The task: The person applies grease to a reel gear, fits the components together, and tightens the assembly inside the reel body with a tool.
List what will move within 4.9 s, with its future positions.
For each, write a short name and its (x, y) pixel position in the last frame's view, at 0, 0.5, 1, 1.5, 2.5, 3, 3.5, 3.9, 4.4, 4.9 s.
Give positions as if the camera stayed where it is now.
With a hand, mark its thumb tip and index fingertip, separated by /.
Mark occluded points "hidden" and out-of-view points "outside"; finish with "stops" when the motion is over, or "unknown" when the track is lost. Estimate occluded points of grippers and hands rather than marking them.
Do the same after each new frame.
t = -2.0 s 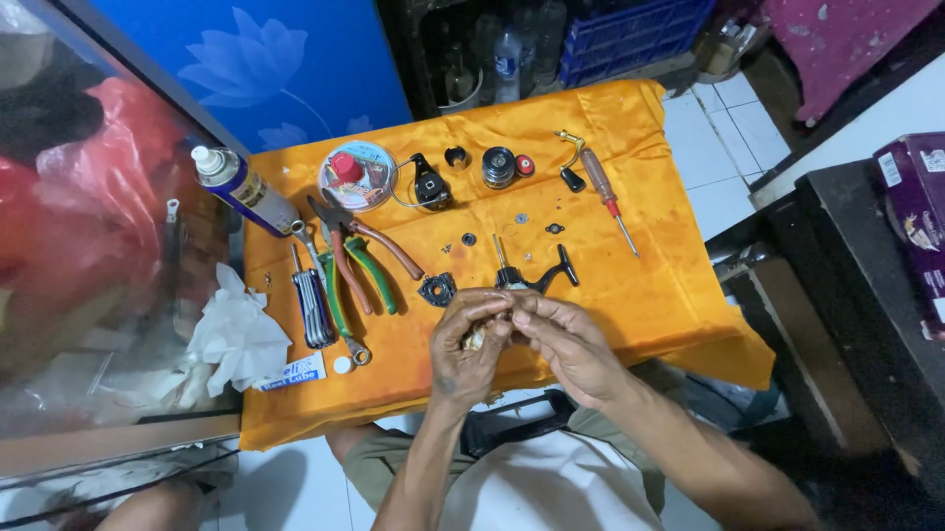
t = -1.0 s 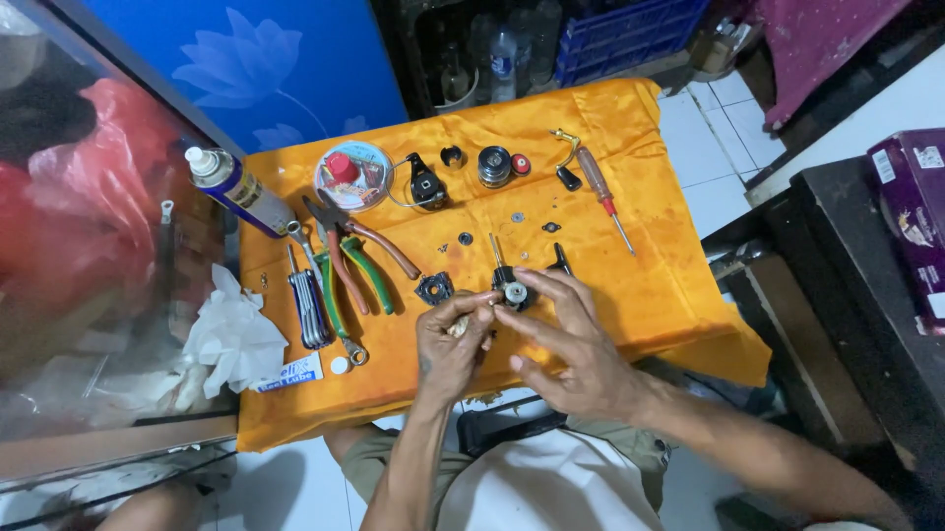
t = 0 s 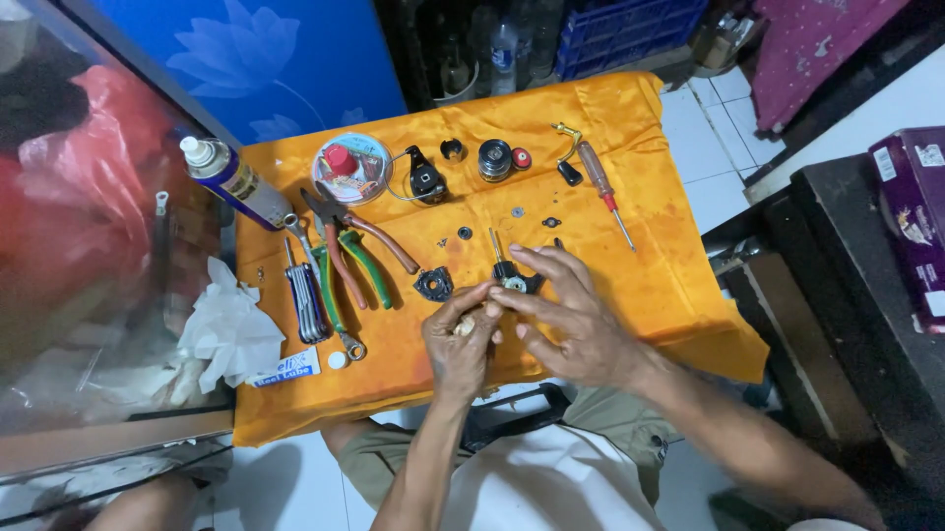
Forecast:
crumpled stained tissue: (464, 326) (491, 345) (507, 309) (507, 278) (491, 292) (503, 294) (501, 289) (495, 296) stops
left hand: (500, 304)/(491, 283) (474, 298)/(488, 285) (468, 297)/(480, 278) (508, 300)/(506, 292) (524, 335)/(503, 319) (518, 319)/(498, 322) (502, 313)/(479, 335) (487, 304)/(487, 275) (500, 307)/(493, 282) (486, 306)/(487, 282)
right hand: (519, 323)/(491, 297) (525, 331)/(521, 295) (517, 316)/(512, 299) (501, 286)/(510, 270) (490, 292)/(472, 285) (504, 306)/(490, 277) (502, 285)/(488, 299) (517, 297)/(506, 272) (508, 311)/(499, 289) (507, 308)/(501, 285)

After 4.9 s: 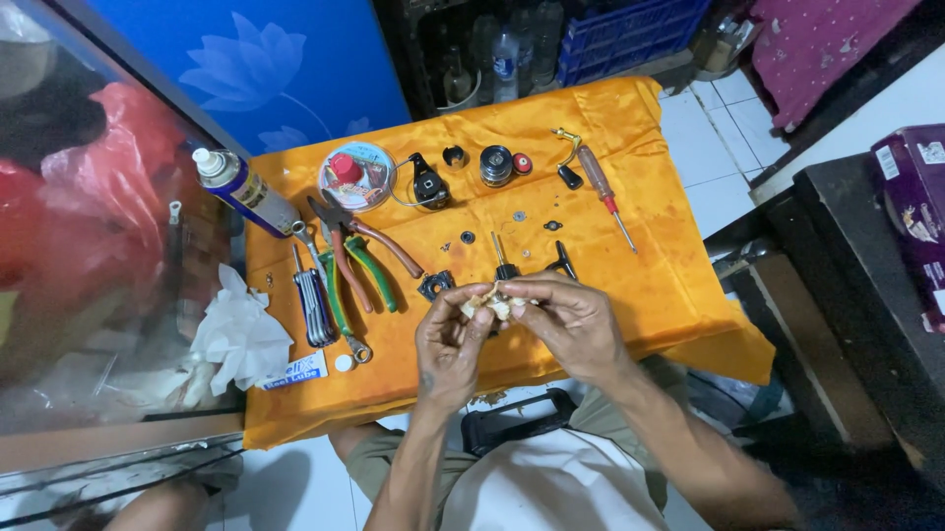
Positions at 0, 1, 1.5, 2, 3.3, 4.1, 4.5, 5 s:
crumpled stained tissue: (492, 305) (489, 309) (487, 308) (486, 308) (484, 300) (489, 304) (488, 311) (469, 309)
left hand: (488, 311)/(489, 288) (481, 304)/(470, 289) (494, 316)/(486, 291) (481, 307)/(478, 287) (476, 298)/(470, 285) (472, 296)/(465, 267) (504, 313)/(492, 291) (488, 298)/(494, 298)
right hand: (509, 313)/(502, 290) (499, 317)/(492, 290) (508, 303)/(504, 295) (501, 326)/(498, 287) (497, 317)/(492, 281) (514, 285)/(501, 282) (496, 303)/(492, 295) (499, 314)/(520, 277)

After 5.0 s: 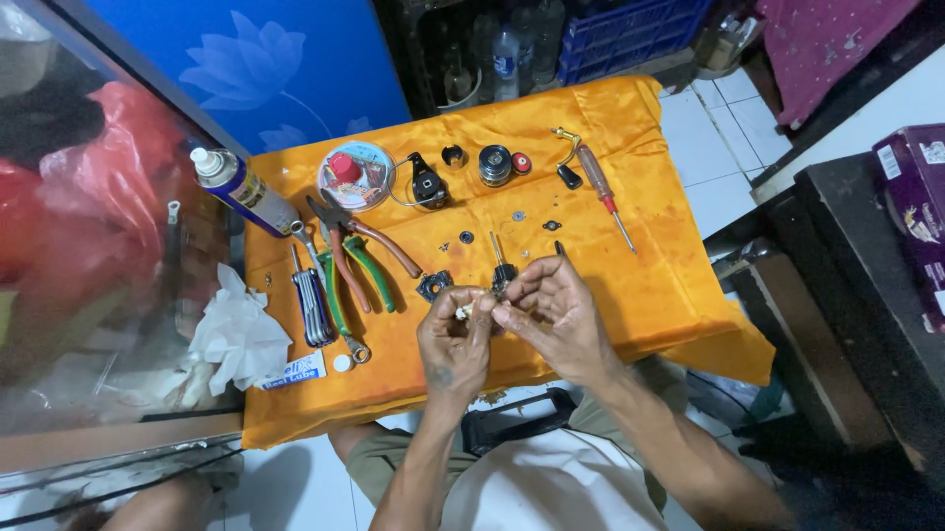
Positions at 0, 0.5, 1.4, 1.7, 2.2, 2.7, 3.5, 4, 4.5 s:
crumpled stained tissue: (468, 310) (495, 307) (487, 299) (494, 303) (498, 303) (496, 293) (485, 307) stops
left hand: (488, 298)/(494, 299) (505, 315)/(497, 293) (481, 298)/(498, 316) (469, 297)/(508, 304) (476, 298)/(501, 252) (477, 288)/(494, 260) (487, 301)/(497, 291) (474, 298)/(488, 283) (482, 302)/(477, 290)
right hand: (499, 314)/(519, 277) (519, 288)/(509, 278) (510, 317)/(493, 282) (511, 318)/(501, 286) (507, 304)/(500, 283) (511, 313)/(499, 300) (507, 313)/(505, 304) (521, 298)/(512, 290) (518, 293)/(513, 283)

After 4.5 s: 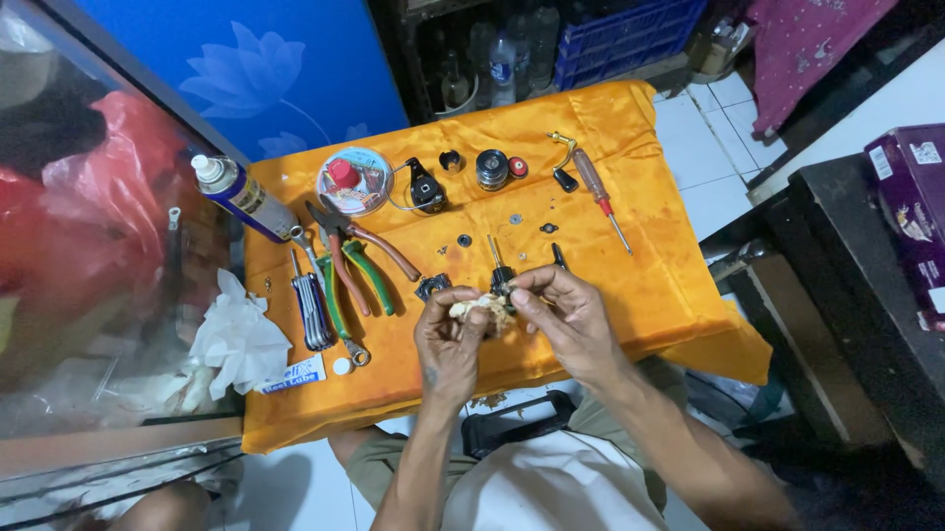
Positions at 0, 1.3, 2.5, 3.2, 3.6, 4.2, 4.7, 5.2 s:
crumpled stained tissue: (481, 310) (499, 298) (498, 301) (492, 301) (492, 302) (487, 310) stops
left hand: (480, 306)/(475, 294) (491, 302)/(500, 278) (488, 297)/(506, 278) (486, 304)/(479, 260) (491, 309)/(488, 271) (496, 305)/(493, 289) (477, 302)/(487, 282) (474, 308)/(481, 270)
right hand: (515, 297)/(510, 287) (510, 299)/(497, 292) (503, 307)/(498, 277) (503, 306)/(498, 283) (507, 298)/(506, 282) (504, 300)/(501, 276) (496, 310)/(488, 292) (493, 301)/(491, 287)

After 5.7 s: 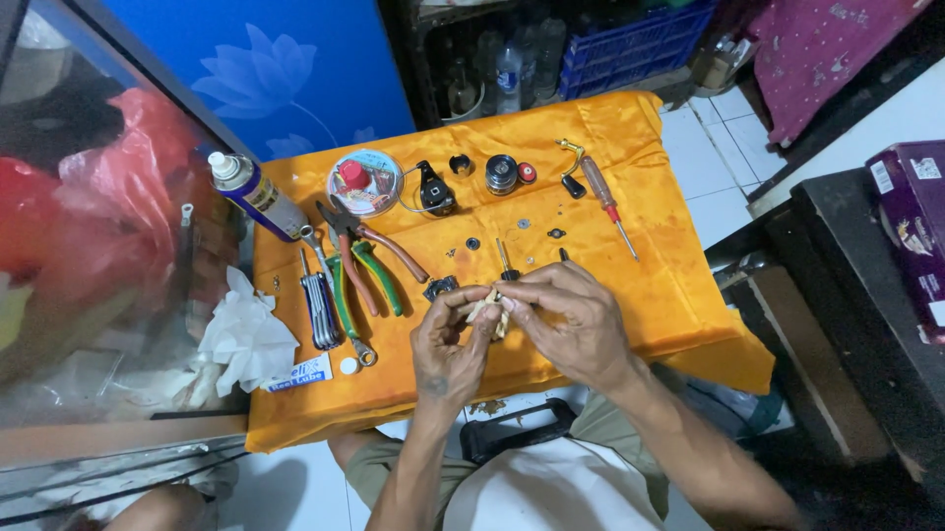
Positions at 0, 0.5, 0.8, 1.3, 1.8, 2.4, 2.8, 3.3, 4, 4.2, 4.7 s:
crumpled stained tissue: (492, 313) (486, 312) (496, 318) (499, 320) (492, 324) (485, 318) (490, 316) (499, 316) (489, 361) (486, 373) (497, 356)
small metal ball bearing: hidden hidden (502, 300) (505, 301) (498, 304) (500, 303) (502, 302) (507, 300) (513, 345) (514, 358) (518, 338)
left hand: (498, 309)/(488, 291) (483, 300)/(494, 296) (488, 305)/(498, 295) (498, 312)/(502, 297) (489, 311)/(495, 306) (477, 304)/(481, 287) (491, 308)/(493, 293) (496, 310)/(498, 298) (438, 308)/(461, 328) (508, 357)/(521, 343) (519, 348)/(529, 333)
right hand: (511, 299)/(495, 284) (505, 307)/(494, 283) (509, 307)/(497, 283) (511, 305)/(497, 286) (505, 305)/(494, 290) (498, 314)/(488, 301) (506, 311)/(496, 288) (510, 307)/(504, 285) (527, 305)/(525, 282) (518, 367)/(515, 355) (532, 348)/(516, 336)

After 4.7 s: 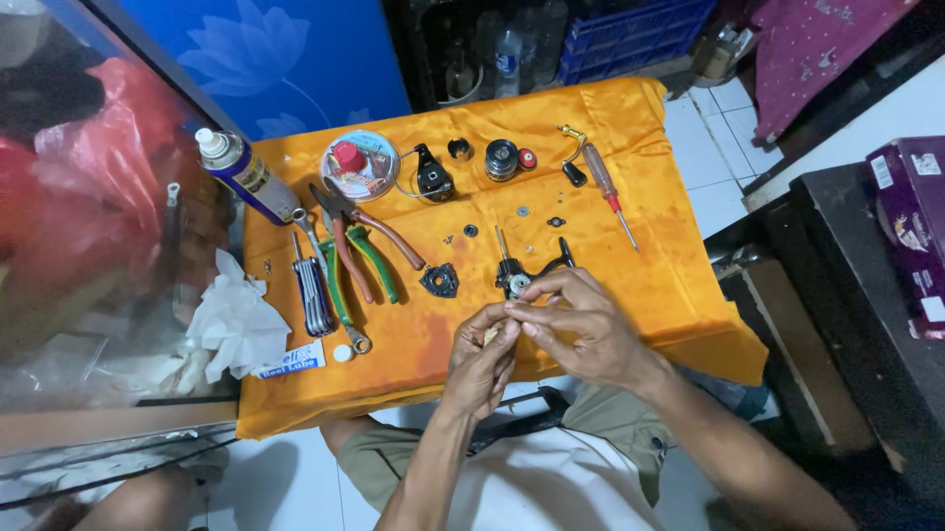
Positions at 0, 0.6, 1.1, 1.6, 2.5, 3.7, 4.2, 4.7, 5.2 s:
crumpled stained tissue: (492, 335) (471, 333) (463, 336) (467, 341) (454, 343) (450, 293) (474, 291) (476, 313) (472, 312)
small metal ball bearing: (514, 316) (505, 313) (498, 312) (509, 318) (486, 325) (469, 328) (496, 295) hidden hidden
left hand: (514, 327)/(524, 312) (507, 318)/(503, 299) (502, 320)/(496, 310) (505, 326)/(499, 308) (496, 330)/(488, 316) (453, 311)/(435, 248) (458, 302)/(454, 260) (488, 320)/(472, 281) (477, 311)/(481, 285)
right hand: (527, 326)/(512, 313) (539, 353)/(513, 315) (523, 345)/(504, 315) (525, 324)/(501, 316) (525, 340)/(497, 330) (475, 332)/(471, 321) (498, 302)/(494, 292) (493, 309)/(484, 298) (494, 311)/(485, 302)

